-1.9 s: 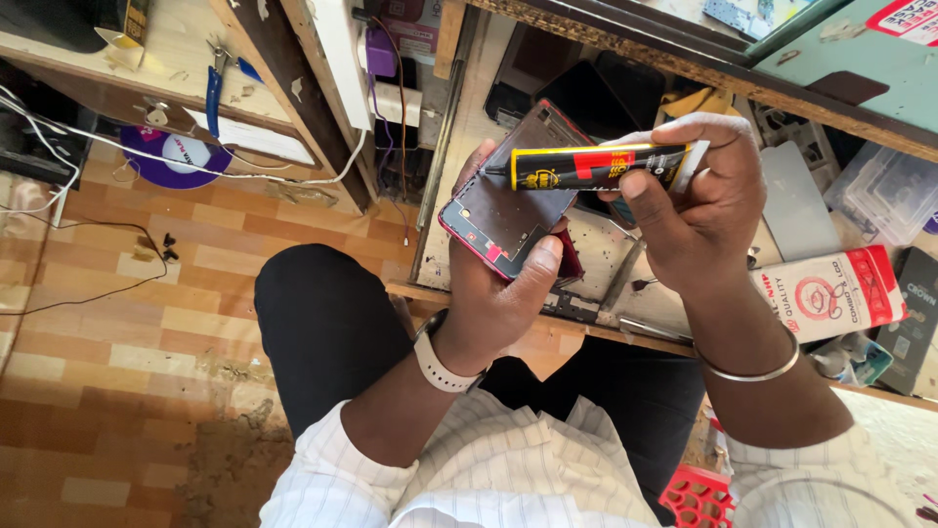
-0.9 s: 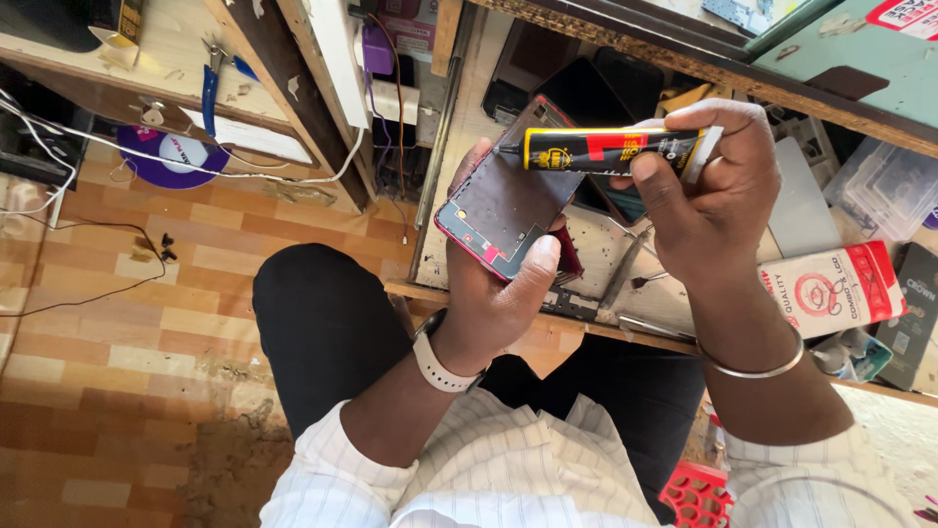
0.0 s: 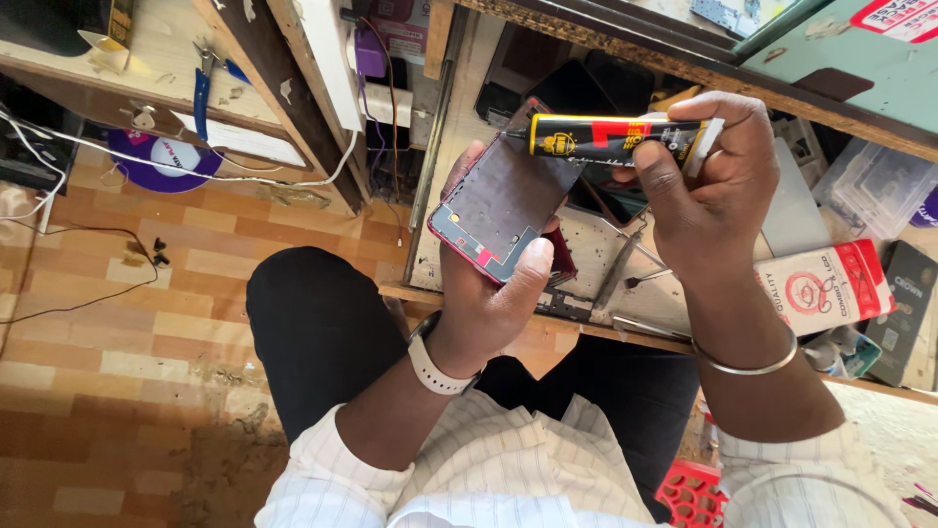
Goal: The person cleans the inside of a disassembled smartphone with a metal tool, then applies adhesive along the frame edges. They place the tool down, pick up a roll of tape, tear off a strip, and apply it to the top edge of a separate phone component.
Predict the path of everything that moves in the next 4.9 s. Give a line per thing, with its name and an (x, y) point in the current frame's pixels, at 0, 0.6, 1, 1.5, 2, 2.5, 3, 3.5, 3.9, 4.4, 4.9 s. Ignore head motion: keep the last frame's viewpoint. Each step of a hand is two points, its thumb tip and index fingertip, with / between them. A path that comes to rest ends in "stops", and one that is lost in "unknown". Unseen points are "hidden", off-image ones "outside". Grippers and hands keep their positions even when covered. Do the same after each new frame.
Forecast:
red-edged smartphone frame: (504, 192) (503, 191) (503, 192) (504, 191) (505, 191) (508, 192) (510, 192) (511, 191) (523, 199) (442, 223) (430, 224)
black and yellow glue tube: (614, 141) (615, 138) (622, 135) (630, 129) (631, 129) (637, 124) (642, 119) (645, 118) (705, 85) (653, 157) (615, 213)
left hand: (540, 247)/(479, 150) (540, 244)/(477, 154) (537, 250)/(480, 151) (538, 251)/(479, 151) (536, 253)/(479, 152) (538, 252)/(479, 153) (538, 254)/(482, 155) (539, 252)/(481, 154) (543, 255)/(500, 161) (344, 248)/(457, 188) (355, 271)/(443, 186)
right hand: (646, 144)/(679, 123) (644, 140)/(679, 117) (651, 138)/(684, 116) (658, 133)/(693, 114) (661, 133)/(696, 109) (666, 128)/(699, 108) (669, 126)/(705, 105) (672, 122)/(707, 105) (756, 98)/(767, 75) (709, 141)/(717, 92) (653, 183)/(665, 136)

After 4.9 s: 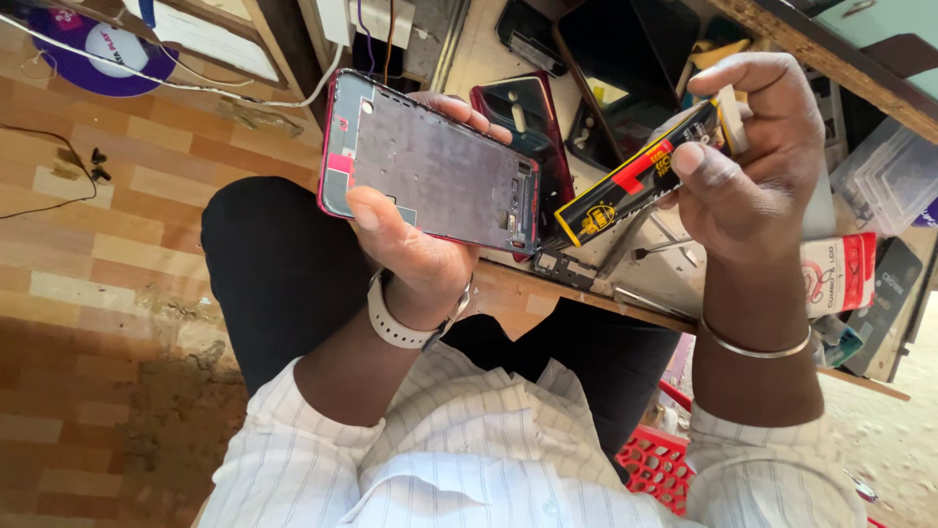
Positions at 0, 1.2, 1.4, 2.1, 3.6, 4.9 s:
black and yellow glue tube: (639, 175) (646, 163) (646, 169) (653, 152) (663, 125) (658, 144)
right hand: (692, 144)/(710, 91) (698, 135)/(718, 82) (695, 136)/(716, 87) (699, 128)/(723, 80) (713, 102)/(741, 67) (701, 119)/(730, 72)

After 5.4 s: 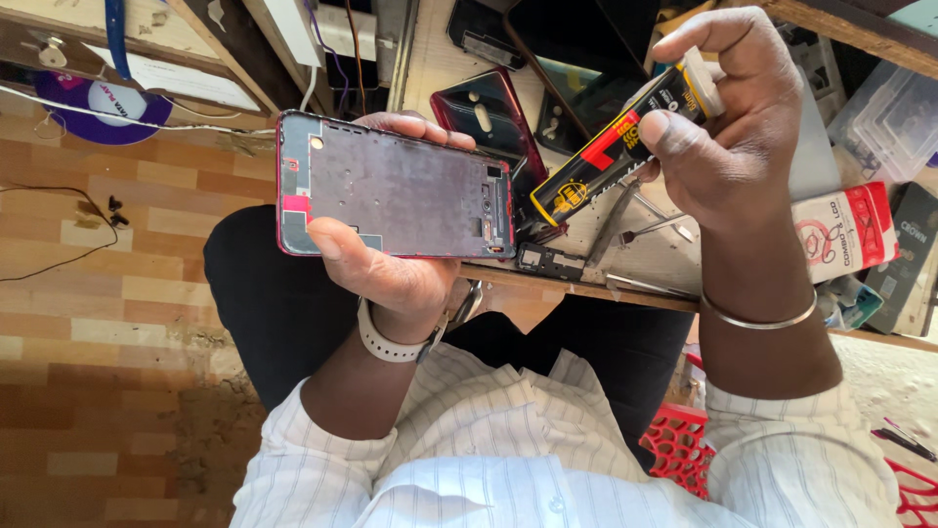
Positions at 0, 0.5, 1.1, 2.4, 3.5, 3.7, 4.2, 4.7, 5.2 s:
red-edged smartphone frame: (394, 188) (395, 188) (393, 197) (428, 198) (472, 183) (474, 181) (471, 182) stops
black and yellow glue tube: (613, 148) (616, 133) (607, 119) (537, 165) (529, 213) (533, 216) (532, 211) (532, 209) (535, 195)
left hand: (301, 237)/(407, 138) (305, 240)/(408, 141) (291, 246)/(393, 141) (363, 81)/(497, 97) (398, 79)/(531, 90) (402, 76)/(519, 81) (399, 74)/(524, 94) (388, 74)/(526, 88) (389, 79)/(525, 90)
right hand: (651, 111)/(673, 56) (657, 103)/(682, 42) (655, 95)/(682, 40) (609, 163)/(601, 108) (579, 202)/(590, 145) (579, 203)/(591, 145) (580, 205)/(592, 144) (579, 200)/(591, 142) (581, 187)/(594, 128)

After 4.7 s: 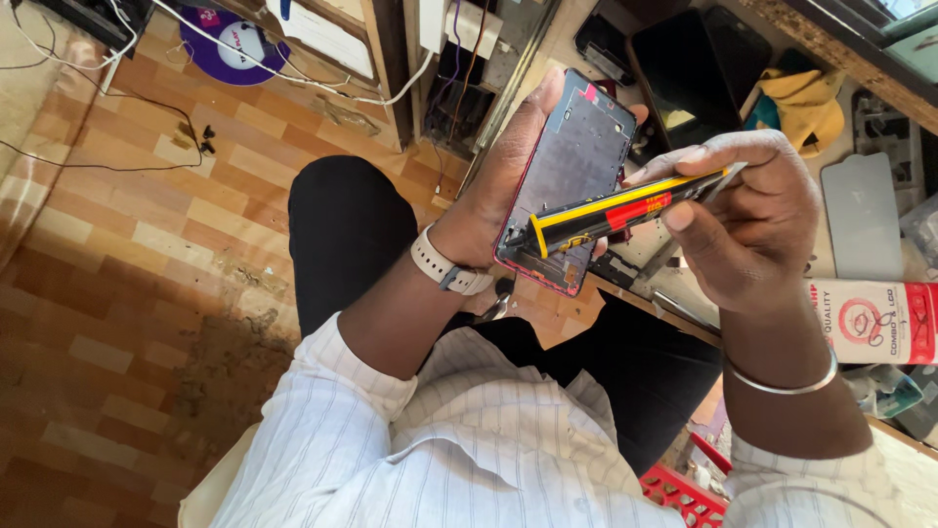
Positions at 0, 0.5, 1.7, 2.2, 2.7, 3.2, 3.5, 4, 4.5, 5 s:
red-edged smartphone frame: (567, 182) (565, 182) (562, 183) (562, 184) stops
black and yellow glue tube: (627, 208) (633, 197) (643, 174) (640, 175) (647, 169) (650, 156) (654, 149) (641, 143) (651, 128) (662, 127)
left hand: (536, 66)/(644, 111) (536, 70)/(641, 113) (532, 70)/(637, 113) (532, 66)/(639, 112) (530, 65)/(639, 113) (529, 67)/(637, 115) (528, 67)/(639, 117) (524, 66)/(636, 116) (519, 71)/(616, 150) (528, 65)/(626, 142)
right hand: (674, 209)/(699, 162) (679, 199)/(705, 151) (692, 175)/(717, 141) (689, 177)/(714, 147) (695, 172)/(720, 141) (702, 162)/(722, 135) (706, 155)/(726, 130) (692, 154)/(719, 113) (700, 141)/(725, 110) (709, 139)/(738, 113)

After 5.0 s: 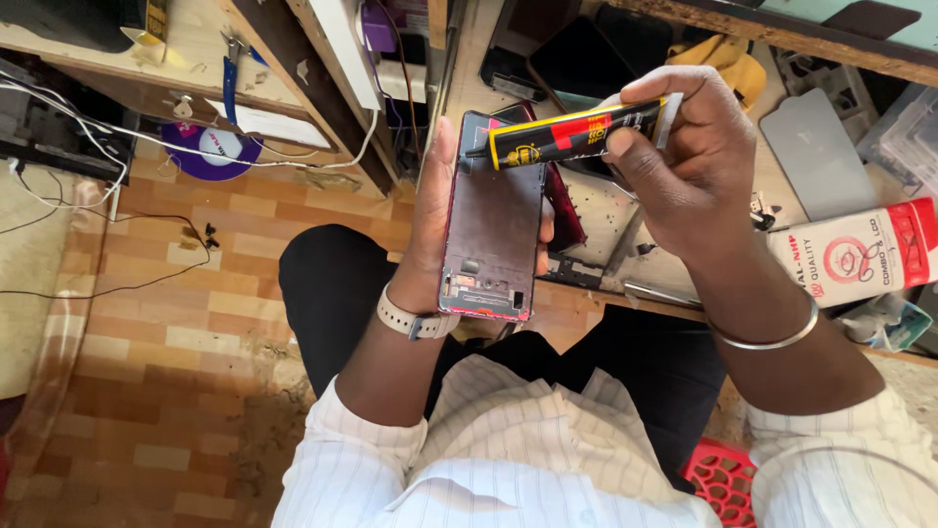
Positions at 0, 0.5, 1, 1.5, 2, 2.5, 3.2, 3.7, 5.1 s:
black and yellow glue tube: (572, 135) (577, 123) (580, 115) (583, 110) (587, 110) (592, 108) (586, 116) (578, 133) (565, 177)
left hand: (429, 118)/(545, 156) (430, 116)/(545, 152) (432, 118)/(541, 163) (432, 119)/(540, 166) (425, 123)/(540, 162) (418, 119)/(540, 151) (423, 116)/(541, 163) (421, 115)/(545, 148) (412, 118)/(546, 116)
right hand: (616, 135)/(635, 104) (617, 127)/(639, 96) (619, 121)/(646, 90) (624, 117)/(649, 89) (629, 117)/(653, 88) (635, 117)/(657, 86) (627, 126)/(652, 91) (624, 136)/(644, 109) (607, 172)/(627, 131)

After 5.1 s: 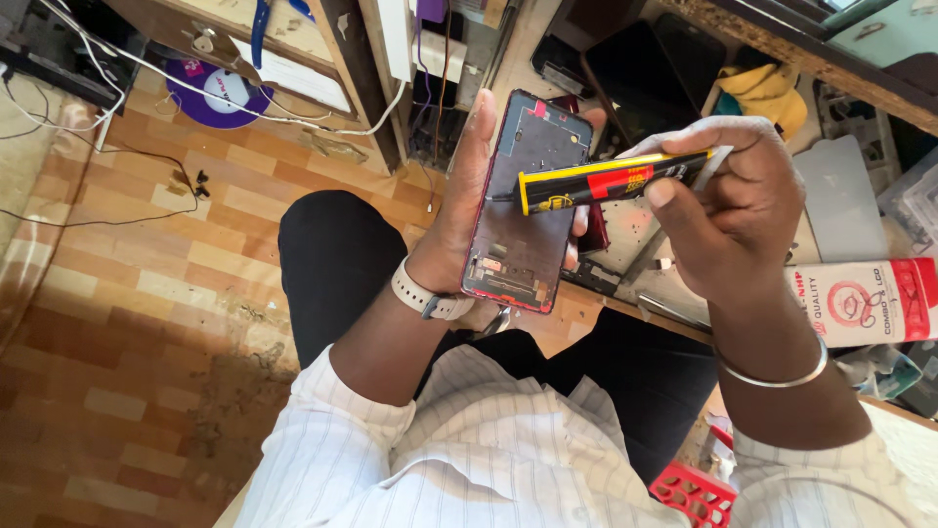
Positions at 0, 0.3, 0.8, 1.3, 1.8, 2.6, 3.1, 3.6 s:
black and yellow glue tube: (610, 180) (607, 194) (598, 218) (590, 240) (637, 130) (677, 107) (679, 118) (681, 110)
left hand: (470, 92)/(597, 116) (465, 98)/(594, 119) (463, 97)/(595, 113) (471, 96)/(591, 124) (471, 94)/(590, 149) (470, 102)/(578, 165) (464, 100)/(585, 121) (445, 107)/(555, 106)
right hand: (655, 181)/(682, 144) (649, 198)/(678, 154) (644, 218)/(668, 173) (636, 234)/(653, 190) (680, 143)/(705, 114) (719, 125)/(750, 98) (721, 126)/(749, 99) (722, 127)/(758, 93)

